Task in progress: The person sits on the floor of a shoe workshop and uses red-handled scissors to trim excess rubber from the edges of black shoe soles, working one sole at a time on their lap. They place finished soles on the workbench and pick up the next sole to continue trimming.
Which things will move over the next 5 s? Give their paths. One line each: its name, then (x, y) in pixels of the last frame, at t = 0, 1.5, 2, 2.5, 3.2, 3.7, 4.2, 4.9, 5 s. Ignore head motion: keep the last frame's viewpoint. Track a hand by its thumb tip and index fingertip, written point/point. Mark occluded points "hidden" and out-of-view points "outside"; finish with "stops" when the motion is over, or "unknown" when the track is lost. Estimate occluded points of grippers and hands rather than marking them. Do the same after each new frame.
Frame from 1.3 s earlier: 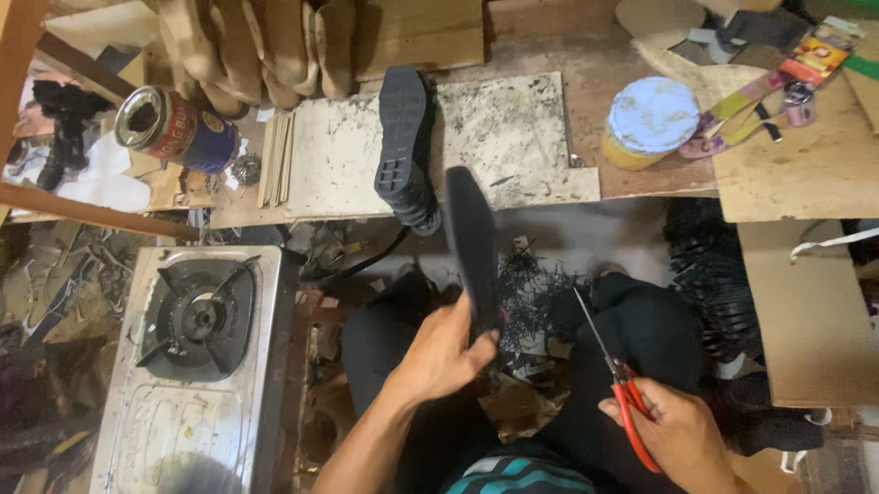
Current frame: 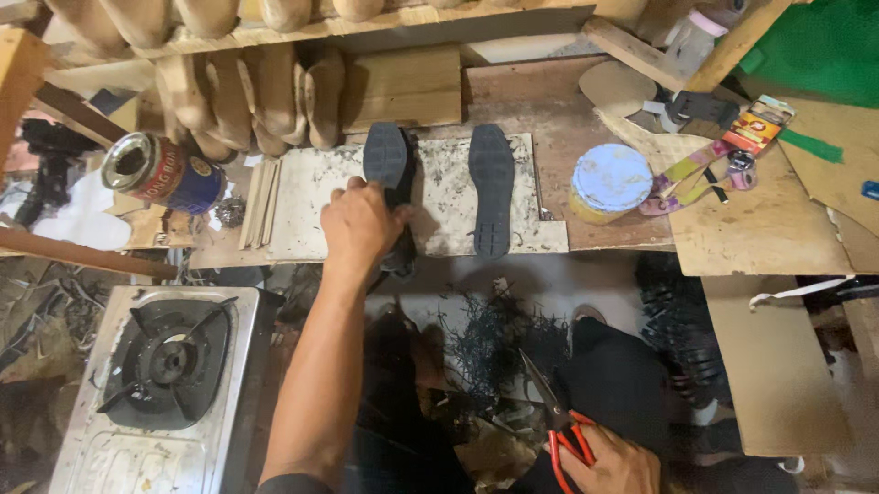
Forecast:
red-handled scissors: (560, 416) (540, 465) (543, 462) (558, 480) (541, 442) (510, 447) stops
black rubber shoe sole: (383, 172) (439, 362) (432, 368) (459, 380) (456, 392) (453, 409) (454, 409) (457, 419) (457, 424)
left hand: (410, 212)/(378, 198) (458, 407)/(458, 375) (444, 382)/(442, 353) (472, 395)/(472, 363) (439, 374)/(435, 348) (447, 401)/(447, 362) (445, 401)/(443, 366) (446, 412)/(448, 376) (447, 413)/(448, 377)
right hand: (552, 454)/(557, 419) outside/(535, 450) outside/(536, 461) outside (527, 478)/(539, 430) (492, 479)/(514, 434) stops

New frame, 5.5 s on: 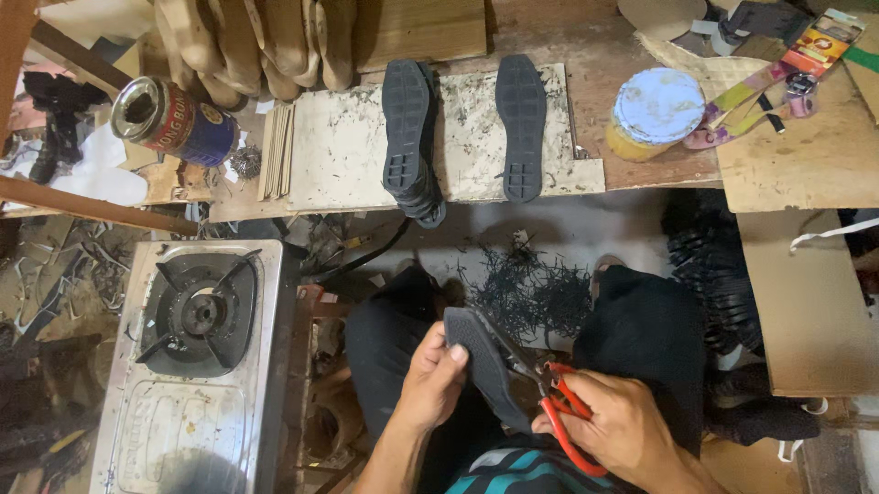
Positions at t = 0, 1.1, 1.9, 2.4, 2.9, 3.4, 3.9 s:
red-handled scissors: (544, 383) (576, 407) (590, 323) (560, 385) (559, 393) stops
black rubber shoe sole: (488, 368) (475, 368) (540, 351) (426, 319) (414, 317) (418, 322) (427, 329)
left hand: (464, 350)/(471, 328) (466, 366)/(476, 355) (499, 375)/(508, 362) (452, 331)/(445, 307) (439, 335)/(430, 309) (442, 344)/(435, 320) (451, 353)/(447, 329)
right hand: (534, 423)/(549, 388) (569, 456)/(576, 400) (557, 361)/(564, 343) (547, 423)/(563, 386) (543, 437)/(554, 383) (547, 439)/(556, 389) (548, 440)/(557, 395)

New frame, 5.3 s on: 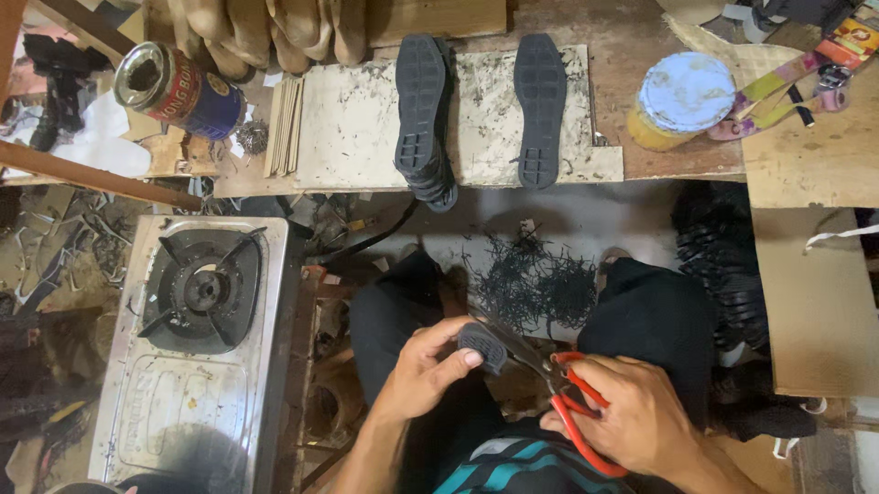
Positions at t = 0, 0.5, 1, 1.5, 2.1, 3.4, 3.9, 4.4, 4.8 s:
red-handled scissors: (555, 379) (601, 391) (565, 360) (575, 350) (613, 353) (613, 351) (615, 349) (598, 357) (544, 357)
black rubber shoe sole: (481, 347) (487, 349) (464, 349) (473, 349) (522, 55) (543, 110) stops
black rubber shoe sole: (419, 104) (419, 104) (419, 104) (419, 104) (419, 104) (419, 104) (408, 76) (450, 272) (444, 298)
left hand: (477, 358)/(483, 329) (478, 364)/(488, 310) (436, 303)/(490, 281) (443, 314)/(486, 280) (531, 129)/(483, 118) (496, 129)/(466, 102) (382, 151)/(380, 121) (493, 303)/(489, 270) (469, 317)/(468, 294)
right hand: (542, 418)/(557, 373) (595, 438)/(606, 386) (556, 401)/(575, 359) (567, 387)/(585, 355) (603, 382)/(615, 359) (599, 382)/(612, 360) (601, 381)/(611, 355) (583, 386)/(592, 357) (529, 398)/(549, 344)

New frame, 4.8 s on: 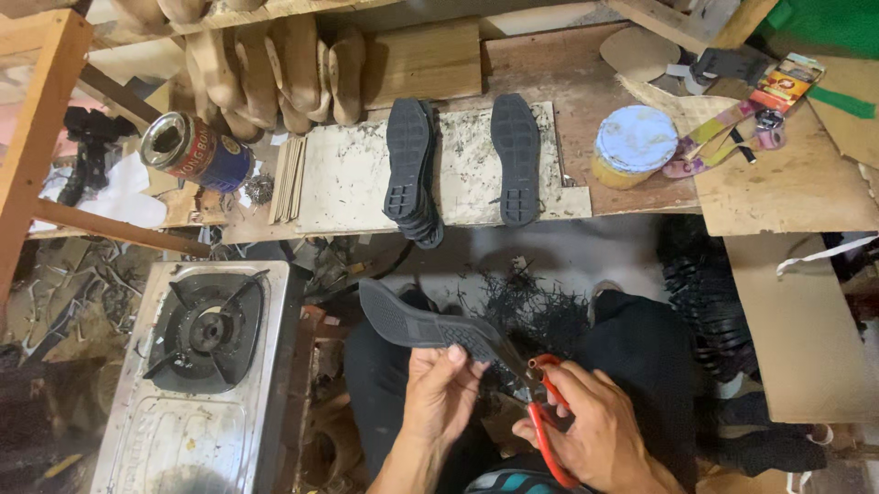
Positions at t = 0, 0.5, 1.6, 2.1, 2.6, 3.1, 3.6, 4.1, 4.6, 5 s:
red-handled scissors: (532, 384) (547, 419) (550, 417) (553, 415) (558, 412) (546, 405) (536, 402) (546, 414) (538, 399) (541, 396)
black rubber shoe sole: (433, 328) (405, 329) (406, 332) (423, 338) (466, 351) (472, 363) (478, 373) (476, 367) (485, 382) (487, 385)
left hand: (457, 347)/(456, 325) (451, 368)/(446, 348) (443, 361)/(441, 340) (460, 368)/(460, 347) (508, 411)/(507, 379) (449, 350)/(442, 316) (464, 366)/(461, 335) (459, 362)/(462, 338) (472, 378)/(476, 357) (478, 380)/(483, 356)
right hand: (519, 426)/(536, 372) (544, 465)/(550, 416) (540, 468)/(551, 405) (546, 461)/(555, 402) (542, 441)/(558, 415) (537, 443)/(546, 389) (524, 444)/(536, 390) (543, 457)/(556, 433) (527, 443)/(537, 389) (523, 436)/(549, 392)

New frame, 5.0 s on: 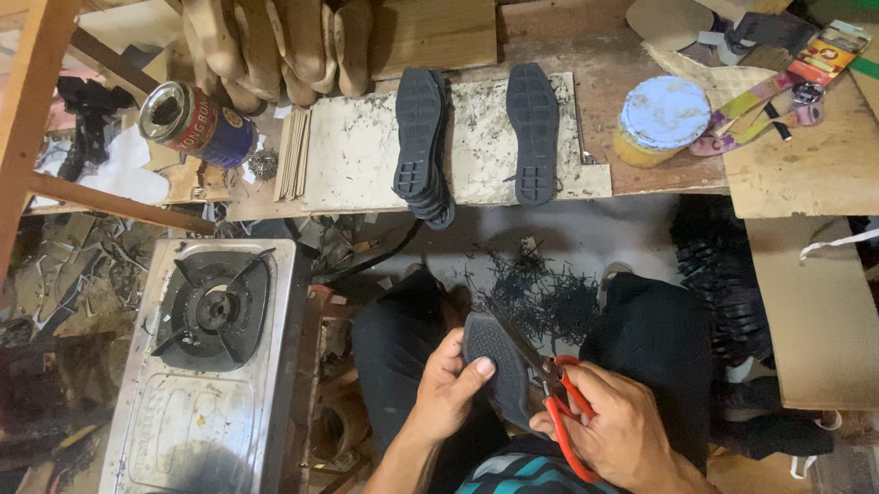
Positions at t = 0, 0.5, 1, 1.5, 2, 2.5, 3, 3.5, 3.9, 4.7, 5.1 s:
red-handled scissors: (552, 380) (572, 391) (580, 399) (594, 392) (623, 338) (587, 387) (575, 405) (572, 400) (570, 395) (561, 388) (589, 406)
black rubber shoe sole: (497, 368) (483, 361) (484, 373) (491, 380) (564, 351) (445, 304) (438, 308) (451, 322) (485, 343) (491, 357) (481, 356)
left hand: (488, 363)/(493, 339) (479, 365)/(488, 341) (478, 378)/(491, 355) (484, 388)/(503, 365) (518, 377)/(544, 370) (448, 319)/(428, 280) (444, 324)/(422, 285) (457, 342)/(438, 297) (435, 322)/(447, 300) (480, 359)/(491, 331) (466, 361)/(476, 316)
right hand: (533, 419)/(561, 376) (562, 436)/(572, 381) (574, 451)/(581, 384) (580, 440)/(596, 393) (581, 372)/(583, 357) (572, 419)/(583, 382) (563, 440)/(573, 385) (561, 435)/(575, 399) (558, 421)/(581, 408) (549, 434)/(565, 389) (582, 450)/(596, 402)

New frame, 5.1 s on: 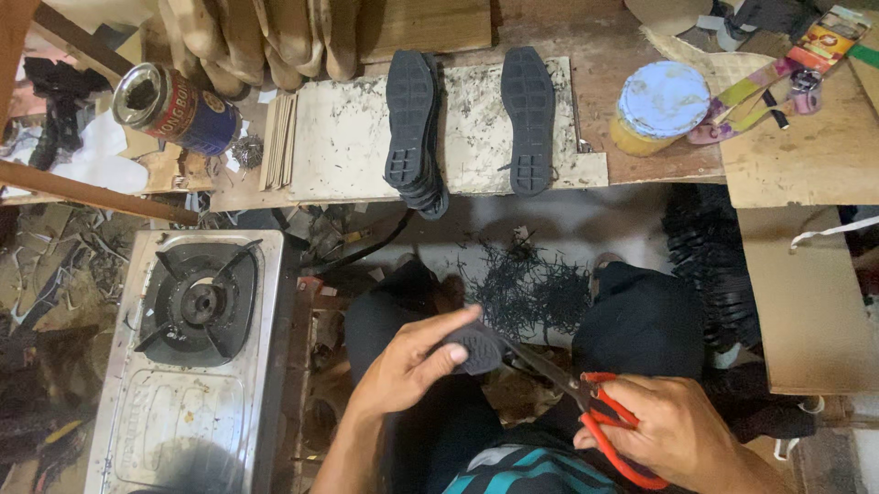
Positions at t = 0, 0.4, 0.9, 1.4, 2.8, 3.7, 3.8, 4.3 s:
red-handled scissors: (584, 397) (565, 355) (568, 351) (578, 354) (599, 349) (598, 343) stops
black rubber shoe sole: (475, 349) (448, 370) (449, 390) (450, 396) (523, 113) stops
black rubber shoe sole: (408, 118) (408, 118) (408, 118) (408, 118) (408, 118) (408, 118) (408, 118) (396, 104)
left hand: (461, 354)/(470, 308) (424, 298)/(484, 288) (450, 317)/(491, 368) (457, 325)/(494, 383) (538, 170)/(513, 148) (544, 182)/(516, 149) (516, 172)/(484, 138) (382, 151)/(365, 130)
right hand: (576, 441)/(590, 392) (554, 398)/(580, 352) (575, 392)/(587, 345) (589, 398)/(599, 342) (591, 374)/(615, 353) (592, 370)/(603, 353) stops

